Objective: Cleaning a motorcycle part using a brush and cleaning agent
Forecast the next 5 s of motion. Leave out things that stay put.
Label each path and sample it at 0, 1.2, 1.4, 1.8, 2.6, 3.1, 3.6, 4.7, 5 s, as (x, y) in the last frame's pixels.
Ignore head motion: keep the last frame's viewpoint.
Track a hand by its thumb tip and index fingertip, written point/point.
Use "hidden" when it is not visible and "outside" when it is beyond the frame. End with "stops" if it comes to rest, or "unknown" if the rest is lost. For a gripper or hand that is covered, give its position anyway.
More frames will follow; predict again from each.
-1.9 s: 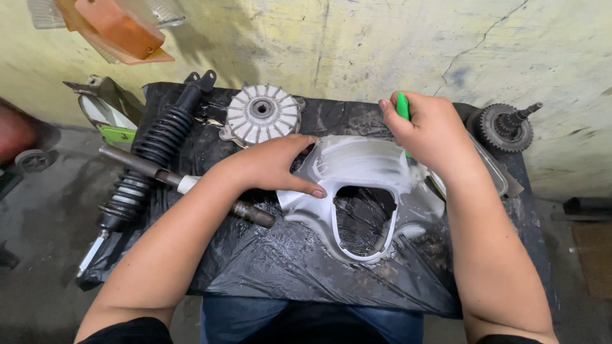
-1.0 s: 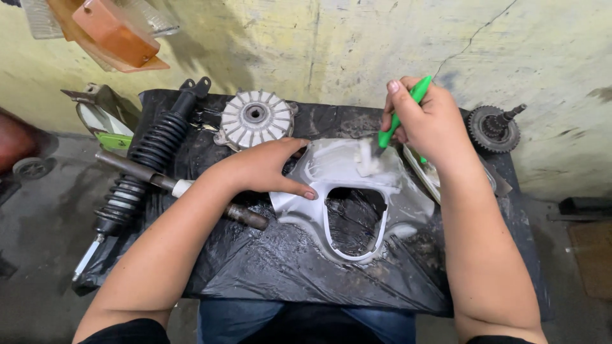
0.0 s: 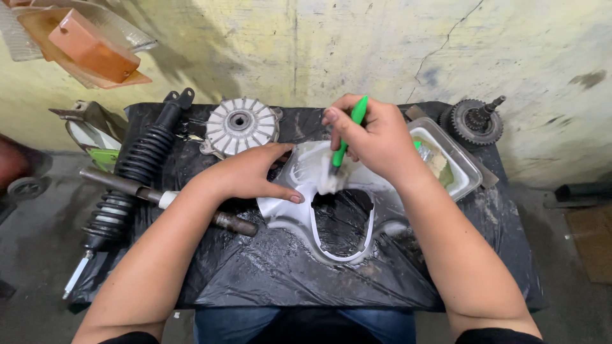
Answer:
green and gray handled brush: (343, 145) (357, 131) (347, 131) (342, 124) (333, 140) (389, 124) (366, 144) (367, 119) (365, 120)
right hand: (330, 113)/(326, 123) (354, 88)/(336, 106) (349, 92)/(332, 109) (341, 95)/(336, 110) (331, 114)/(322, 131) (383, 82)/(384, 112) (346, 108)/(355, 137) (348, 105)/(366, 120) (348, 105)/(364, 126)

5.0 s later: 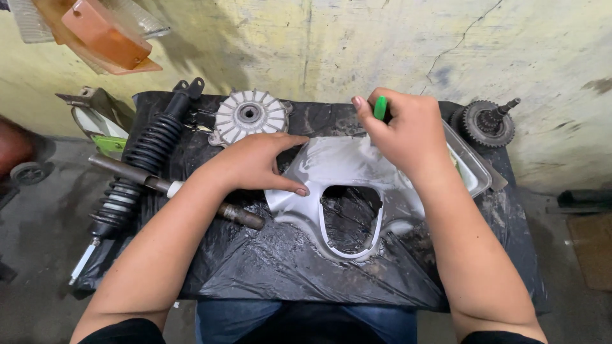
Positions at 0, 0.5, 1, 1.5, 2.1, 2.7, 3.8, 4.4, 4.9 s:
green and gray handled brush: (379, 117) (396, 120) (375, 122) (374, 129) (376, 131) (379, 135) (368, 109) (338, 130) (340, 129)
right hand: (362, 100)/(377, 122) (386, 90)/(383, 108) (370, 124)/(361, 119) (360, 129)/(354, 131) (359, 126)/(353, 130) (362, 125)/(351, 137) (359, 102)/(359, 104) (327, 131)/(326, 126) (327, 129)/(328, 127)

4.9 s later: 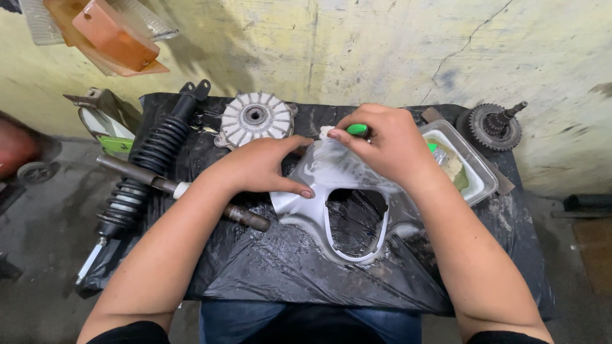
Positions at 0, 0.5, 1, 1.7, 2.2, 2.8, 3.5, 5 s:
green and gray handled brush: (347, 131) (371, 129) (375, 97) (374, 104) (365, 121) (374, 135) (367, 178) (404, 130)
right hand: (334, 131)/(335, 129) (364, 106)/(363, 128) (386, 82)/(376, 93) (371, 92)/(370, 101) (355, 110)/(355, 120) (373, 103)/(363, 126) (346, 149)/(351, 169) (395, 90)/(396, 120)

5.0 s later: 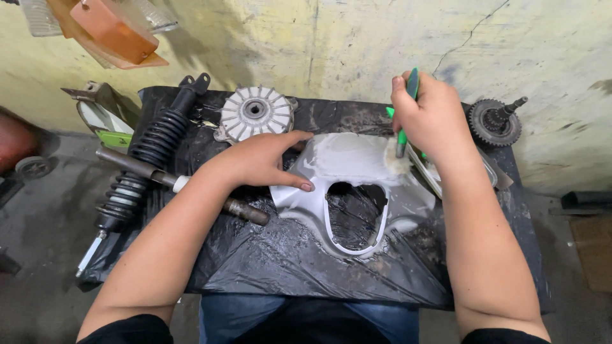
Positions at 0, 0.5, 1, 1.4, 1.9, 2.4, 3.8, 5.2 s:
green and gray handled brush: (404, 124) (360, 122) (396, 145) (385, 150) (364, 126) (394, 153) (347, 137) (409, 117)
right hand: (396, 84)/(396, 114) (366, 85)/(352, 103) (368, 124)/(387, 143) (360, 126)/(372, 142) (367, 86)/(356, 105) (367, 125)/(384, 142) (349, 98)/(342, 129) (412, 72)/(401, 113)

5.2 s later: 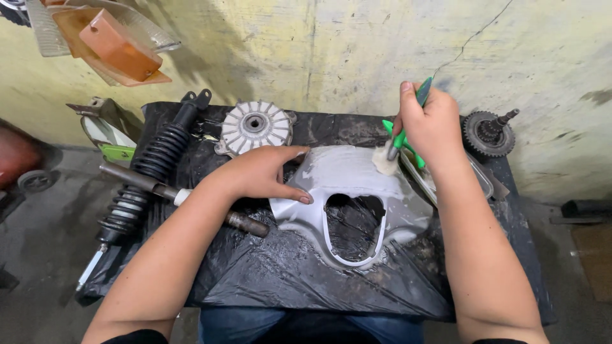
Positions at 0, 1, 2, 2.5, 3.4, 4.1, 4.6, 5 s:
green and gray handled brush: (404, 129) (402, 135) (379, 138) (351, 144) (327, 184) (313, 200) (345, 170) (326, 202)
left hand: (306, 200)/(305, 150) (306, 200)/(305, 150) (304, 202)/(301, 155) (304, 211)/(303, 156) (296, 157)/(305, 147) stops
right hand: (405, 86)/(395, 125) (390, 101)/(399, 127) (373, 100)/(374, 133) (345, 112)/(340, 143) (316, 170)/(319, 195) (300, 195)/(303, 208) (335, 146)/(335, 173) (308, 196)/(315, 209)

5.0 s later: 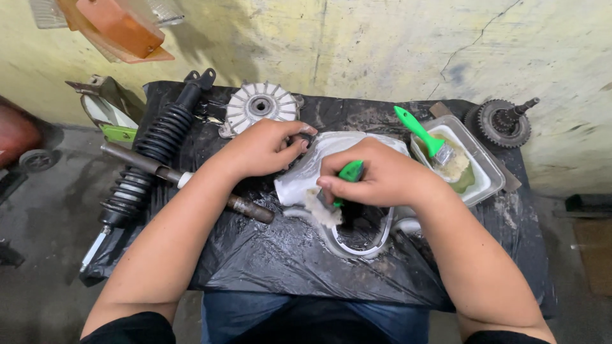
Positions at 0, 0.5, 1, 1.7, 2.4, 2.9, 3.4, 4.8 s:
green and gray handled brush: (338, 190) (339, 197) (387, 182) (378, 184) (388, 177) (413, 143) (395, 177) (384, 128)
left hand: (302, 145)/(310, 133) (302, 144)/(310, 134) (303, 146)/(311, 134) (301, 146)/(311, 136) (306, 151)/(312, 136) (313, 175)/(318, 141) stops
right hand: (319, 183)/(325, 196) (321, 190)/(328, 206) (359, 167)/(369, 184) (356, 165)/(360, 181) (364, 167)/(365, 178) (400, 110)/(393, 127) (363, 161)/(357, 170) (379, 101)/(367, 112)

